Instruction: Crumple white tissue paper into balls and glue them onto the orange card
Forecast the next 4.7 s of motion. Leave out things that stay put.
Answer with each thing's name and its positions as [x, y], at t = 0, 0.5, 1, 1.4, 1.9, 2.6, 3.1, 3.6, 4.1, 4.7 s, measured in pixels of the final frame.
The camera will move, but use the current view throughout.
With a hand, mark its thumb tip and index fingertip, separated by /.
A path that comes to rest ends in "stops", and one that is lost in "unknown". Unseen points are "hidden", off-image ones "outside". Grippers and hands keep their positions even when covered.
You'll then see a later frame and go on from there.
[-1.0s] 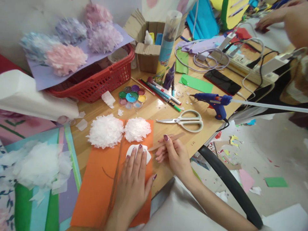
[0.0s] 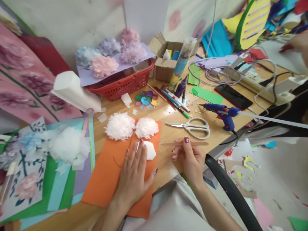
orange card with white tissue flowers: [123, 167] [123, 167] [123, 167] [123, 167] [123, 167] [123, 167] [123, 167] [125, 166] [133, 171] [134, 169]
flat wooden craft stick: [184, 144] [173, 164] [171, 163] [168, 161] [171, 161] [166, 158] [174, 156] [161, 160] [172, 169] [167, 165]
left hand: [152, 166]/[148, 145] [153, 166]/[152, 146] [154, 166]/[152, 146] [153, 166]/[153, 146] [154, 166]/[151, 146] [151, 165]/[150, 146] [151, 163]/[150, 145] [125, 171]/[111, 159] [148, 166]/[144, 146] [155, 164]/[154, 144]
right hand: [184, 138]/[175, 143] [177, 156]/[171, 166] [171, 155]/[166, 166] [167, 151]/[165, 162] [172, 150]/[169, 160] [168, 149]/[164, 161] [178, 148]/[172, 159] [170, 150]/[161, 156] [177, 160]/[172, 169] [168, 158]/[164, 164]

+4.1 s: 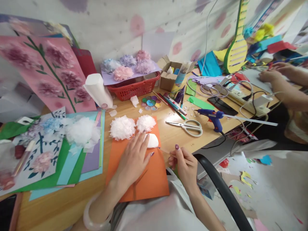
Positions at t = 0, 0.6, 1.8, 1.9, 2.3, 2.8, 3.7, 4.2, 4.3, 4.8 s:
flat wooden craft stick: [171, 155] [166, 151] [165, 153] [163, 152] [165, 156] [166, 154] [163, 152] [166, 152] [169, 152] [170, 147]
left hand: [150, 152]/[148, 136] [156, 154]/[156, 137] [155, 149]/[157, 139] [155, 147]/[157, 140] [154, 146]/[157, 139] [152, 146]/[158, 140] [152, 147]/[158, 141] [154, 148]/[157, 140] [155, 149]/[157, 141] [158, 157]/[159, 143]
right hand: [175, 146]/[171, 156] [168, 144]/[163, 151] [169, 159]/[162, 151] [168, 160]/[161, 151] [174, 162]/[165, 154] [175, 162]/[166, 154] [171, 160]/[161, 151] [175, 161]/[166, 153] [177, 160]/[169, 152] [176, 155]/[170, 148]

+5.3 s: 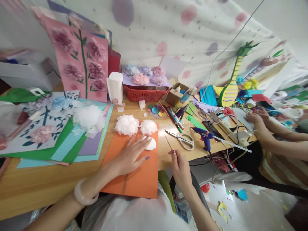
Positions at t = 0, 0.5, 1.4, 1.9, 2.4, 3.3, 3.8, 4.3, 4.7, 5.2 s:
orange card with white tissue flowers: [133, 158] [132, 157] [129, 154] stops
flat wooden craft stick: [170, 146] [164, 147] [162, 155] [160, 152] [162, 153] [159, 155] [156, 151] [161, 156] [155, 153] [165, 154]
left hand: [146, 156]/[150, 142] [112, 154]/[110, 148] [150, 157]/[154, 142] [150, 157]/[154, 142] [149, 157]/[155, 141] [149, 155]/[154, 137] [147, 155]/[154, 142] [149, 155]/[153, 136] [147, 154]/[154, 141] [147, 154]/[154, 143]
right hand: [173, 151]/[169, 157] [166, 150]/[159, 157] [167, 155]/[168, 165] [164, 153]/[167, 163] [166, 154]/[168, 164] [164, 157]/[163, 167] [159, 152]/[157, 161] [166, 157]/[167, 169] [160, 154]/[159, 165] [170, 155]/[175, 167]

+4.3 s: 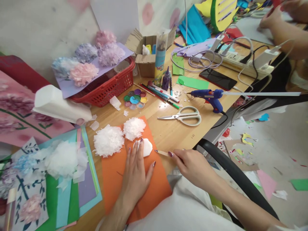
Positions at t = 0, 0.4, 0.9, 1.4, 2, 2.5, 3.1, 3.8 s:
orange card with white tissue flowers: [132, 169] [132, 169] [132, 169] [132, 171] [146, 162] [147, 163] [145, 158] [145, 158]
flat wooden craft stick: [166, 154] [159, 153] [168, 153] [168, 154] [168, 118] [149, 153] stops
left hand: [152, 161]/[143, 142] [150, 161]/[150, 144] [150, 160]/[151, 144] [124, 176]/[121, 161] [147, 212]/[151, 198] [141, 158]/[140, 136] [146, 162]/[142, 135] [146, 162]/[142, 137]
right hand: [172, 152]/[179, 165] [165, 153]/[169, 164] [175, 152]/[187, 165] [164, 170]/[173, 171] [170, 131]/[175, 133] [162, 159]/[149, 154] [158, 164]/[146, 153] [157, 162]/[148, 152]

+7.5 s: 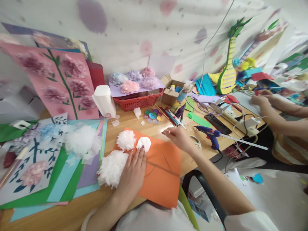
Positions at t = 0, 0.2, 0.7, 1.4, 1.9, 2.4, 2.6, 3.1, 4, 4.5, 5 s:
orange card with white tissue flowers: [148, 166] [148, 166] [148, 166] [148, 166] [148, 166] [148, 166] [148, 167] [136, 176] [142, 168] stops
flat wooden craft stick: [167, 133] [160, 143] [154, 137] [166, 124] [210, 111] [215, 146] [211, 143] [202, 150] [171, 172] [166, 164] [166, 163]
left hand: [140, 165]/[146, 153] [140, 166]/[146, 153] [140, 166]/[146, 154] [140, 167]/[145, 154] [137, 167]/[145, 154] [152, 178]/[155, 164] [171, 211]/[172, 183] [127, 205]/[139, 216] [96, 145]/[103, 138] [114, 125]/[112, 123] [100, 124]/[99, 121]
right hand: [166, 131]/[166, 135] [155, 144]/[159, 140] [155, 139]/[160, 143] [161, 122]/[162, 129] [214, 99]/[211, 112] [201, 144]/[207, 151] [203, 140]/[209, 153] [195, 137]/[181, 145] [163, 156]/[157, 149] [158, 159]/[157, 152] [158, 158]/[157, 153]

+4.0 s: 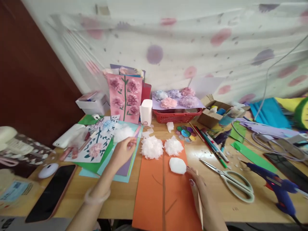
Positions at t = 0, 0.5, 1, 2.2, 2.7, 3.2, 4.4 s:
flat wooden craft stick: [199, 205] [194, 192] [194, 190] [196, 186] [209, 196] [227, 211] [165, 173]
left hand: [133, 145]/[139, 141] [148, 132]/[147, 130] [138, 129]/[138, 127] [124, 126]/[127, 125] [130, 150]/[135, 150] [141, 177]/[145, 180] [149, 191]/[154, 177]
right hand: [192, 181]/[185, 170] [185, 182]/[184, 173] [185, 180]/[184, 174] [186, 183]/[184, 176] unknown

